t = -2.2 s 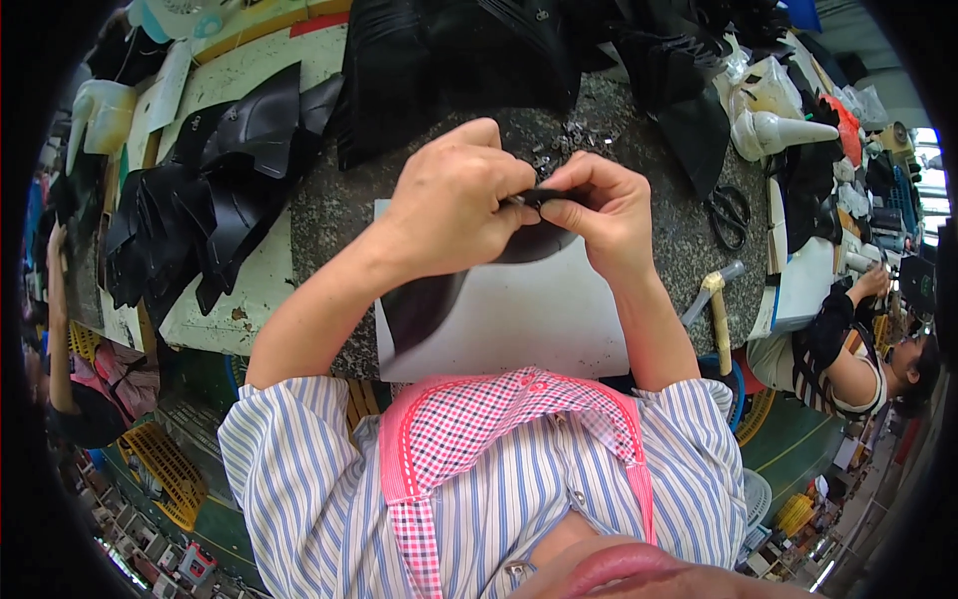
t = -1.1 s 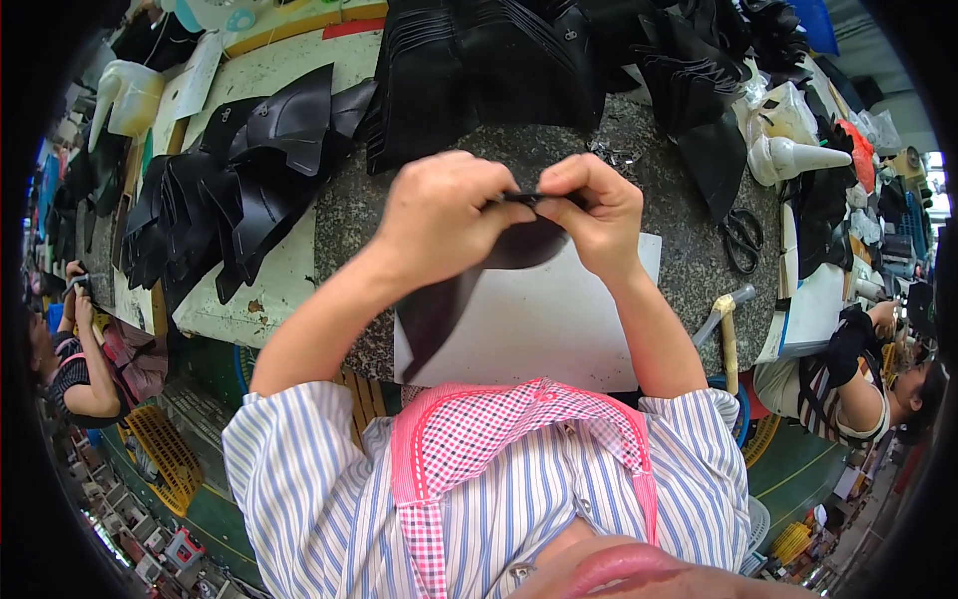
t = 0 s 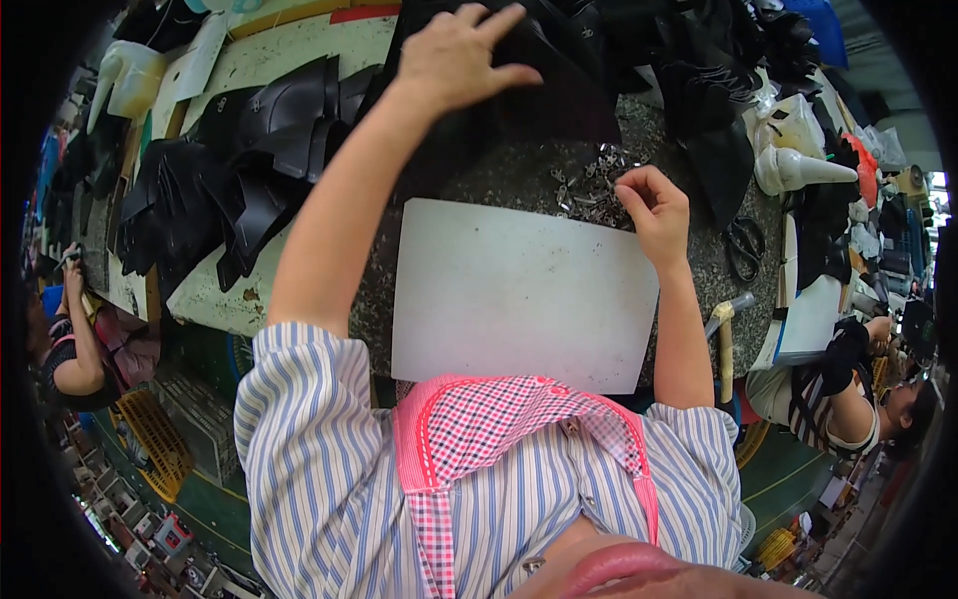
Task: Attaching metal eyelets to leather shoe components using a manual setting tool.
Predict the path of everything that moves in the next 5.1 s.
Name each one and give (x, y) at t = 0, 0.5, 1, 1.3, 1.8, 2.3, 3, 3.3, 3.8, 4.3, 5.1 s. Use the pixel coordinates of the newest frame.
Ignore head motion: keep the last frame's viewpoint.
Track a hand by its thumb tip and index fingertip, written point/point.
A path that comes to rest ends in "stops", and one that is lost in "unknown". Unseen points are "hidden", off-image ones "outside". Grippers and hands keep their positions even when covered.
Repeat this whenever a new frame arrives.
black leather shoe piece: (501, 90) (505, 162) (514, 152) (514, 152) (514, 152) (514, 152) (514, 152) (514, 152) (513, 147) (515, 233) (517, 259)
stack of black leather pieces: (494, 72) (490, 90) (511, 118) stops
slim metal setting tool: hidden hidden hidden (522, 248) (526, 230) (517, 247) (541, 258) (547, 260) (520, 105) (525, 145) (548, 220)
small metal fitting: (617, 184) (636, 208) (605, 221) (587, 256) (563, 261) (578, 230) (576, 230) (577, 226) (604, 186) (573, 192) (579, 223)
left hand: (532, 73)/(513, 6) (559, 182)/(577, 96) (571, 203)/(576, 172) (577, 264)/(572, 248) (562, 243)/(559, 259) (569, 260)/(574, 213) (563, 240)/(574, 214) (552, 228)/(570, 217) (535, 132)/(538, 87) (548, 203)/(553, 166) (560, 232)/(558, 204)
right hand: (619, 194)/(621, 189) (626, 222)/(630, 207) (607, 232)/(614, 217) (591, 259)/(599, 247) (571, 266)/(580, 253) (586, 228)/(593, 216) (590, 228)/(606, 217) (590, 223)/(605, 211) (613, 184)/(612, 180) (581, 196)/(595, 185) (582, 226)/(587, 191)

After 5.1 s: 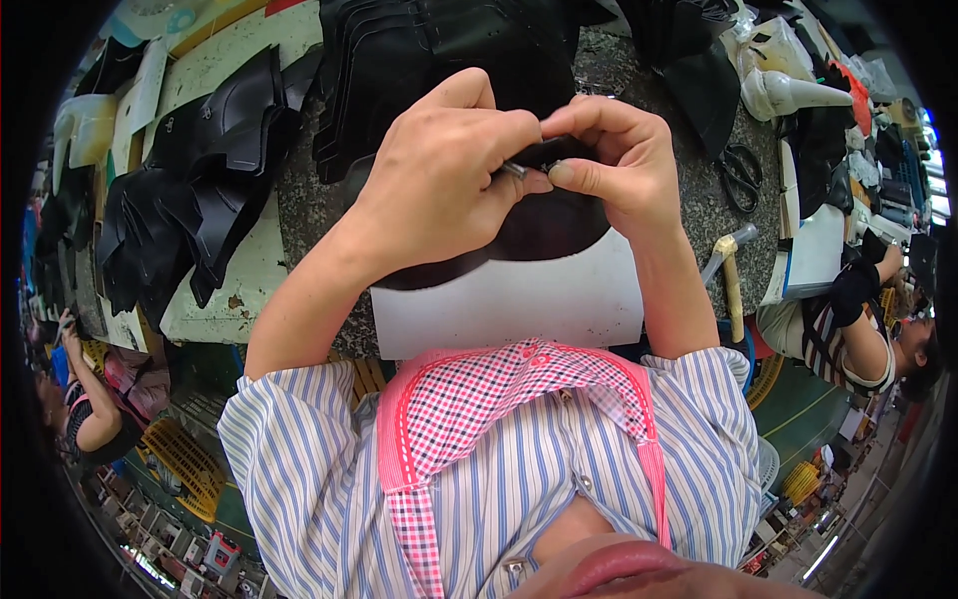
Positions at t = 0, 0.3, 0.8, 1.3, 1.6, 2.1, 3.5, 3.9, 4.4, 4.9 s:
black leather shoe piece: (486, 217) (484, 217) (486, 221) (482, 223) (486, 234) (493, 243) (486, 223) (487, 230) (494, 253) (502, 255)
slim metal setting tool: (512, 169) (495, 157) (478, 155) (488, 176) (488, 192) (477, 181) (500, 262) (491, 247) (480, 227) (459, 180)
small metal fitting: (548, 168) (539, 167) (534, 163) (534, 173) (534, 186) (544, 186) hidden hidden (540, 204) (533, 186)
left hand: (529, 181)/(521, 150) (521, 172)/(509, 157) (523, 181)/(504, 147) (525, 184)/(514, 160) (522, 196)/(512, 175) (532, 210)/(515, 174) (506, 225)/(516, 214) (512, 237)/(521, 222) (525, 210)/(524, 189) (522, 191)/(511, 176)
right hand: (551, 170)/(552, 131) (544, 174)/(547, 151) (539, 168)/(559, 143) (533, 182)/(546, 171) (538, 184)/(547, 162) (546, 188)/(571, 166) (543, 219)/(551, 199) (554, 233)/(561, 223) (541, 206)/(552, 188) (541, 188)/(563, 164)

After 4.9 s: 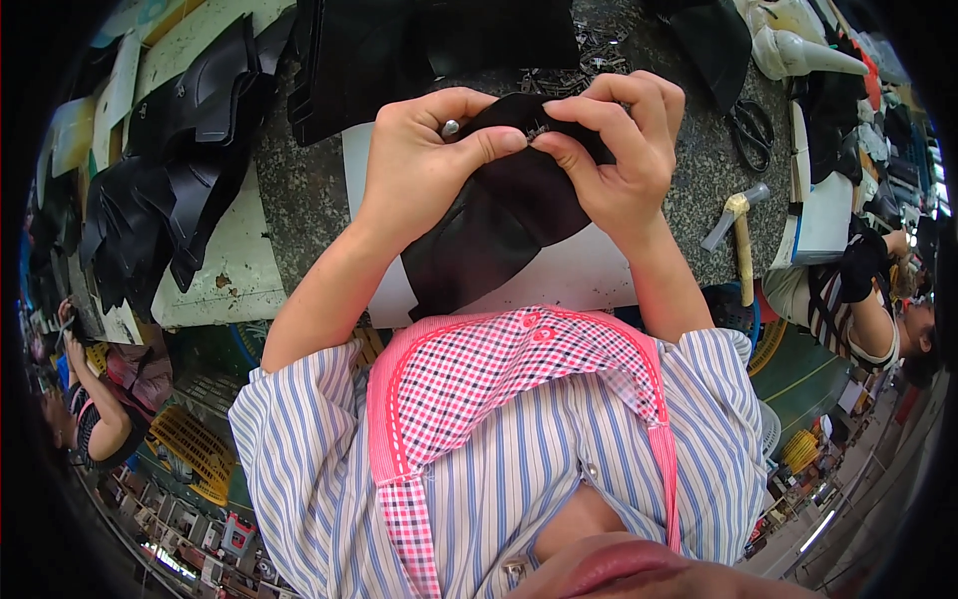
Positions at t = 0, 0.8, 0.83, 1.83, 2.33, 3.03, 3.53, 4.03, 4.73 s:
black leather shoe piece: (501, 210) (500, 214) (501, 215) (478, 236) (466, 189) (496, 191) (325, 95) (183, 145) (178, 165)
slim metal setting tool: (451, 129) (461, 132) (461, 132) hidden hidden (482, 187) hidden hidden (480, 118)
left hand: (522, 139)/(509, 123) (522, 129)/(518, 124) (521, 130)/(518, 125) (552, 165)/(544, 145) (534, 146)/(529, 140) (510, 169)/(517, 158) outside (148, 102)/(128, 95) (526, 108)/(513, 88)
right hand: (544, 135)/(568, 108) (540, 145)/(558, 138) (540, 146)/(557, 138) (563, 149)/(570, 129) (570, 134)/(585, 127) (556, 180)/(577, 171) (602, 64)/(612, 44) (563, 80)/(562, 70) (560, 70)/(565, 61)

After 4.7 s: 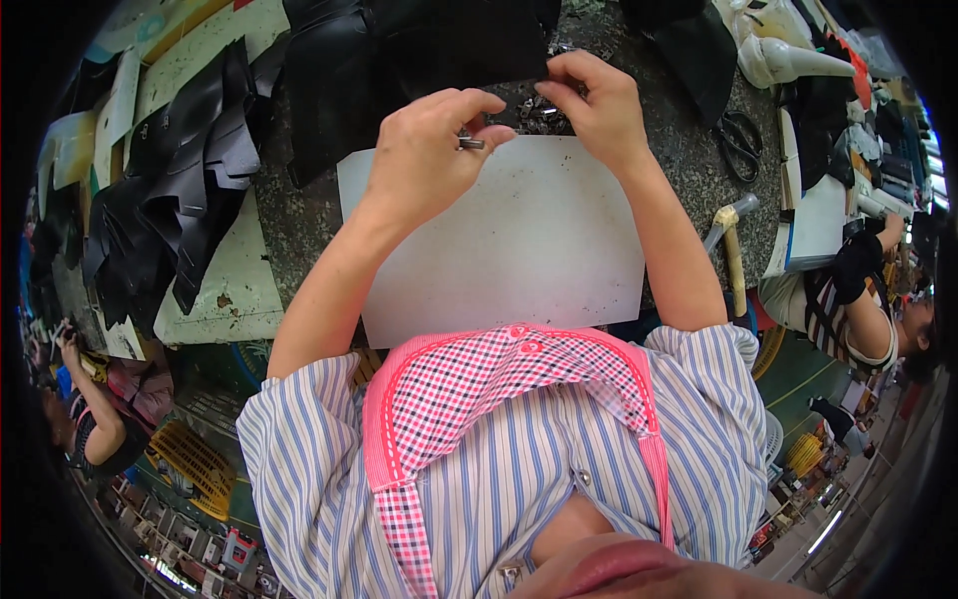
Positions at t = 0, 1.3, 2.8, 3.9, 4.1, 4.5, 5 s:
black leather shoe piece: (422, 63) (422, 63) (449, 170) (428, 162) (407, 176) (409, 208) (191, 174)
slim metal setting tool: (469, 144) (486, 172) (458, 84) (449, 188) (404, 152) (372, 157) (399, 156)
small metal fitting: (539, 85) (536, 199) (512, 100) (510, 171) (477, 132) (445, 140) hidden
left hand: (513, 132)/(500, 113) (541, 195)/(542, 188) (488, 125)/(473, 76) (480, 170)/(479, 156) (453, 149)/(444, 124) (426, 156)/(415, 130) (170, 107)/(136, 98)
right hand: (547, 92)/(552, 83) (532, 204)/(545, 188) (517, 107)/(530, 93) (525, 170)/(533, 154) (485, 143)/(499, 115) (453, 152)/(458, 120) (524, 123)/(522, 111)

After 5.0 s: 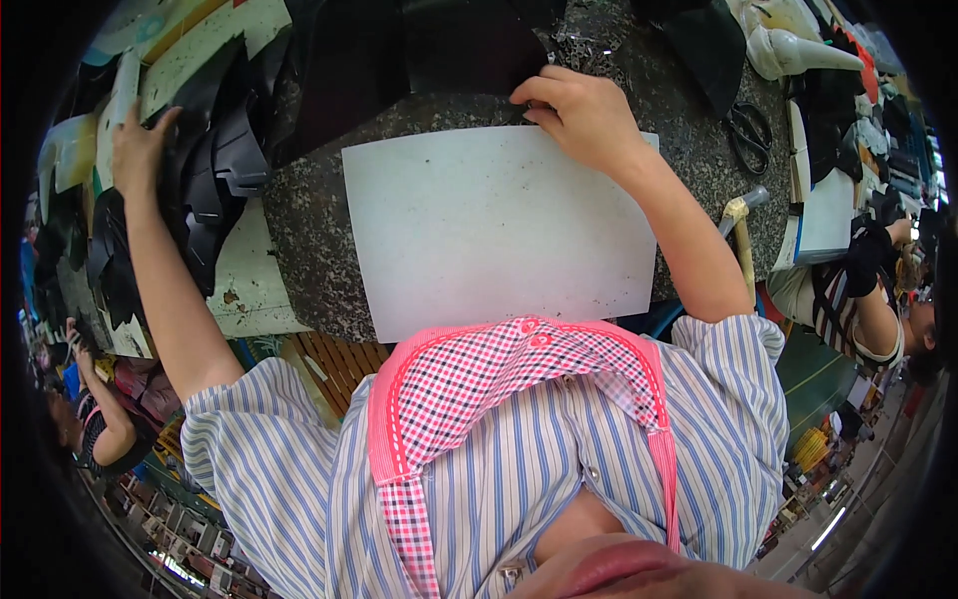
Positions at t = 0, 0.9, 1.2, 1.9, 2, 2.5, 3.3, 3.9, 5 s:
black leather shoe piece: (412, 60) (412, 60) (412, 60) (412, 60) (412, 60) (412, 60) (407, 72) (440, 180) (469, 203)
slim metal setting tool: (405, 150) (446, 148) (475, 179) (473, 150) (466, 147) (455, 156) outside (442, 58) (468, 116)
small metal fitting: hidden (507, 140) (523, 144) (527, 191) (521, 175) (537, 161) (495, 42) (512, 80) (530, 117)
left hand: (171, 107)/(136, 100) (517, 168)/(501, 146) (520, 164)/(508, 139) (525, 177)/(522, 178) (520, 173)/(521, 175) (533, 161)/(534, 144) (432, 31)/outside (481, 119)/(476, 65) (503, 133)/(486, 116)
right hand: (531, 114)/(529, 102) (533, 141)/(533, 131) (535, 144)/(530, 126) (528, 192)/(534, 175) (523, 188)/(530, 169) (535, 181)/(548, 159) (498, 47)/(513, 27) (517, 90)/(527, 68) (529, 125)/(544, 79)

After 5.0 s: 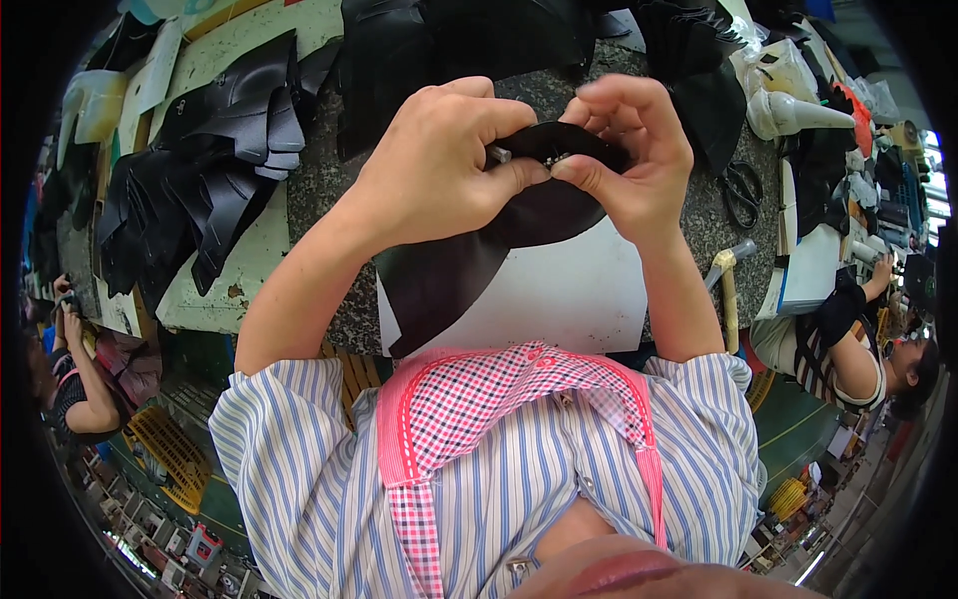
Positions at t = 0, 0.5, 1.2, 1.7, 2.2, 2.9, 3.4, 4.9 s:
black leather shoe piece: (486, 232) (488, 226) (482, 218) (483, 217) (245, 100) (227, 155) stops
slim metal setting tool: (498, 153) (511, 174) (500, 195) (493, 210) (197, 16) (505, 166) (513, 126) (516, 182)
small metal fitting: hidden hidden hidden hidden hidden (567, 112) (564, 146) (575, 190)
left hand: (526, 172)/(514, 155) (525, 178)/(522, 159) (517, 195)/(519, 191) (505, 193)/(520, 179) (268, 0)/outside (541, 158)/(533, 139) (562, 137)/(555, 141) (571, 188)/(573, 178)
right hand: (551, 167)/(568, 128) (550, 170)/(568, 159) (564, 191)/(575, 182) (555, 199)/(570, 186) (572, 96)/(570, 76) (575, 120)/(581, 110) (567, 157)/(576, 145) (578, 199)/(580, 194)

